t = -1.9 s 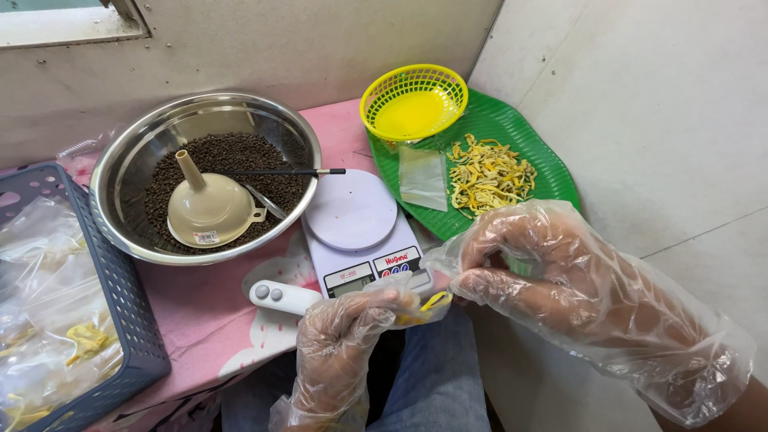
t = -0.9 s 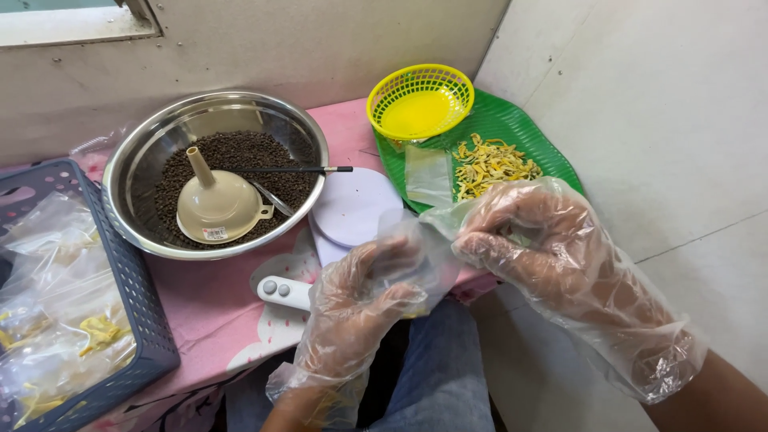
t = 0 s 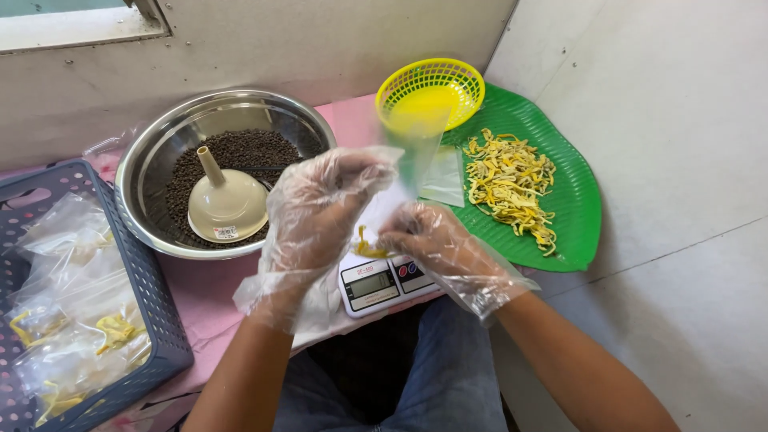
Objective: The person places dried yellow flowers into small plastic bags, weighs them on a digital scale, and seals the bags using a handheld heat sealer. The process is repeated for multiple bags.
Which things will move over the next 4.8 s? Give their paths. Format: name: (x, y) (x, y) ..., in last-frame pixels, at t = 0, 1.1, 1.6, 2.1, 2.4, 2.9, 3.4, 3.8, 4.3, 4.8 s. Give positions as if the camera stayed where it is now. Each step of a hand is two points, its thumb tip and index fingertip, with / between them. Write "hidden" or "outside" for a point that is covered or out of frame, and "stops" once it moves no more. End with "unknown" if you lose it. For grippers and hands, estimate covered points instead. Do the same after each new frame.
clear plastic bag of dried yellow flowers: (396, 186) (383, 181) (412, 167) (452, 202) (482, 206) (468, 211) (449, 218) (472, 210) (440, 236) (434, 230)
left hand: (388, 173)/(385, 162) (374, 155)/(380, 166) (397, 166)/(399, 161) (443, 194)/(439, 187) (471, 206)/(469, 205) (463, 207)/(461, 209) (448, 201)/(446, 199) (458, 293)/(437, 216) (418, 284)/(415, 284) (415, 294)/(341, 226)
right hand: (384, 236)/(384, 236) (392, 209)/(390, 202) (395, 208)/(393, 217) (438, 269)/(440, 271) (423, 275)/(403, 257) (412, 282)/(412, 286) (422, 287)/(414, 287) (462, 291)/(458, 280) (459, 281)/(451, 275) (463, 278)/(476, 217)

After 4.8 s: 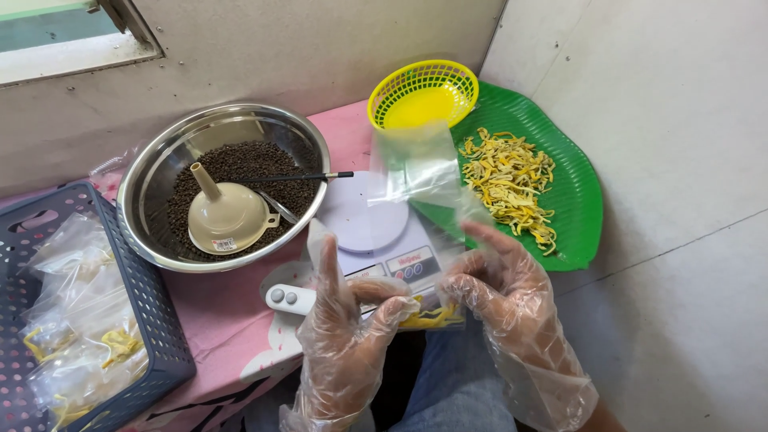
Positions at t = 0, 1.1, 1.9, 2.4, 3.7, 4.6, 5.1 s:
clear plastic bag of dried yellow flowers: (420, 240) (432, 295) (453, 294) (448, 310) (455, 291) (433, 317) (428, 307)
left hand: (402, 306)/(323, 240) (415, 278)/(412, 279) (433, 320)/(438, 295) (438, 295)/(424, 232) (447, 362)/(462, 350) (446, 326)/(461, 315) (408, 304)/(428, 317)
right hand: (453, 286)/(466, 223) (477, 273)/(468, 269) (484, 230)/(487, 232) (479, 250)/(485, 251) (480, 276)/(482, 276) (448, 328)/(452, 325) (480, 322)/(474, 283)

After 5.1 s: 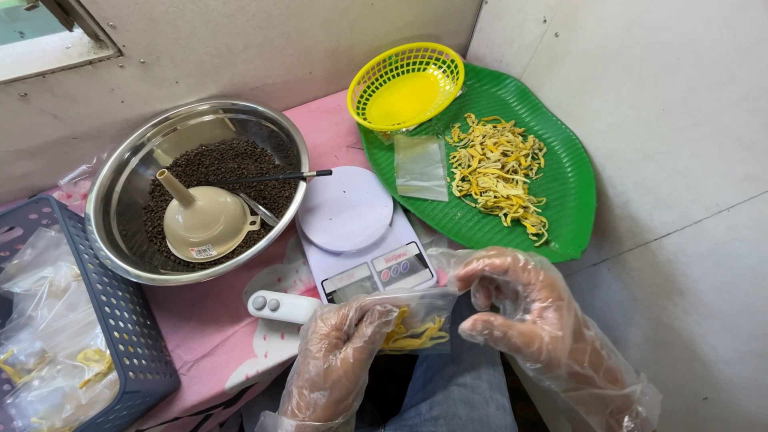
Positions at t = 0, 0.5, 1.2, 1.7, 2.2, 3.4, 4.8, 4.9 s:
clear plastic bag of dried yellow flowers: (410, 310) (410, 311) (403, 316) (412, 307) (416, 294) (425, 308) (410, 320) (414, 321)
left hand: (390, 308)/(412, 319) (417, 330)/(438, 307) (396, 327)/(419, 323) (388, 308)/(399, 317) (385, 305)/(403, 314) (376, 351)/(365, 280) (381, 316)/(388, 313) (381, 321)/(389, 315)
right hand: (464, 325)/(458, 283) (438, 305)/(436, 301) (449, 326)/(419, 301) (443, 307)/(455, 303) (442, 299)/(449, 304) (464, 308)/(468, 311) (474, 327)/(463, 237) (443, 348)/(433, 238)

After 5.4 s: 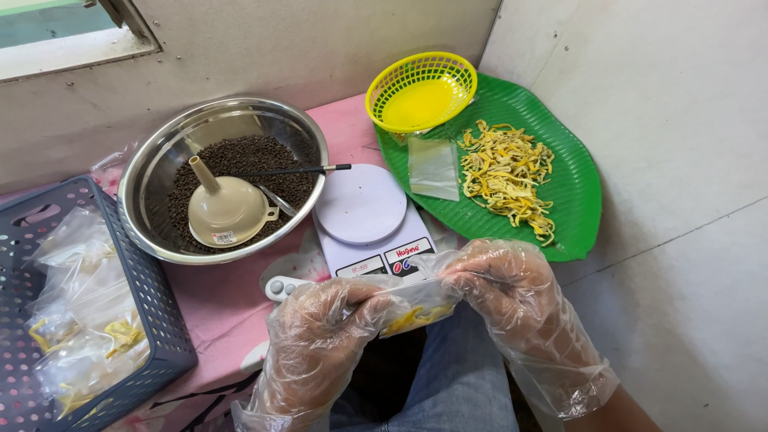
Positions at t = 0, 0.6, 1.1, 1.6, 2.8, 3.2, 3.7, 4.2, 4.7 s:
clear plastic bag of dried yellow flowers: (418, 302) (429, 306) (421, 302) (411, 297) (403, 299) (393, 300) (398, 292) (392, 294) (382, 309)
left hand: (384, 298)/(380, 298) (401, 295)/(404, 300) (397, 287)/(404, 289) (394, 294)/(396, 266) (378, 288)/(385, 293) (369, 285)/(379, 287) (363, 280)/(376, 279) (356, 276)/(365, 281) (357, 293)/(368, 296)
right hand: (458, 280)/(445, 276) (460, 276)/(448, 280) (443, 303)/(433, 229) (417, 290)/(416, 287) (429, 282)/(416, 262) (398, 296)/(393, 263) (416, 272)/(415, 270) (412, 272)/(412, 284) (397, 283)/(396, 290)

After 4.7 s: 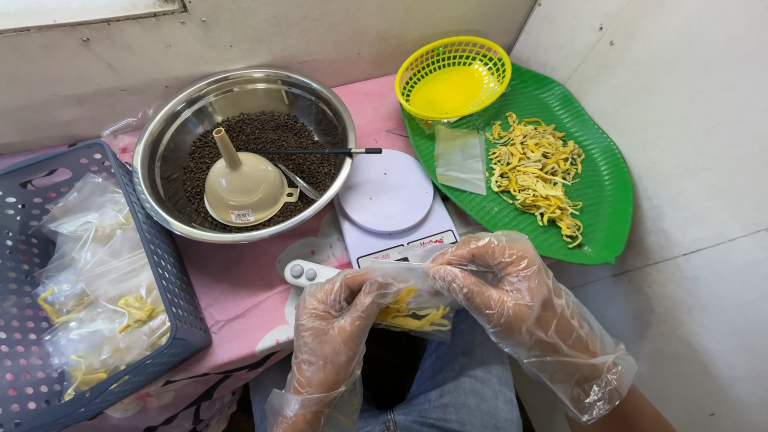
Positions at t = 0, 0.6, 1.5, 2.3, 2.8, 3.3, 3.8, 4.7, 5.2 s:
clear plastic bag of dried yellow flowers: (413, 300) (341, 363) (403, 355) (446, 371) (446, 371) (442, 369) (435, 355) (400, 304) (404, 274)
white handheld heat sealer: (314, 275) (314, 275) (448, 301) (484, 319) (487, 321) (485, 323) (486, 331) (485, 308) hidden
left hand: (385, 282)/(395, 286) (320, 351)/(324, 353) (388, 322)/(382, 346) (446, 341)/(444, 356) (442, 338)/(450, 349) (433, 333)/(445, 343) (426, 317)/(443, 327) (389, 271)/(401, 276) (376, 245)/(392, 238)
right hand: (435, 275)/(430, 282) (300, 290)/(342, 265) (427, 260)/(397, 289) (474, 325)/(441, 315) (474, 324)/(443, 313) (473, 326)/(441, 317) (471, 339)/(441, 316) (484, 340)/(437, 302) (358, 251)/(346, 246)

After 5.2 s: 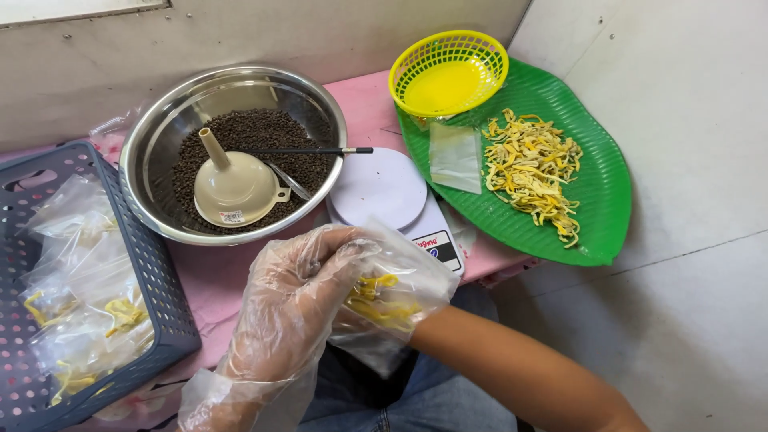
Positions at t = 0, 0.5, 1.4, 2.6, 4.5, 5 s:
clear plastic bag of dried yellow flowers: (394, 282) (394, 276) (429, 266) (427, 241) (112, 293) (115, 238)
left hand: (364, 252)/(381, 244) (360, 251)/(379, 242) (412, 247)/(424, 241) (390, 221)/(395, 217) (68, 300)/(67, 276) (195, 273)/(156, 230)
right hand: (352, 252)/(340, 248) (372, 238)/(353, 237) (460, 238)/(450, 248) (465, 209)/(460, 213) (136, 257)/(136, 236) (501, 203)/(494, 189)

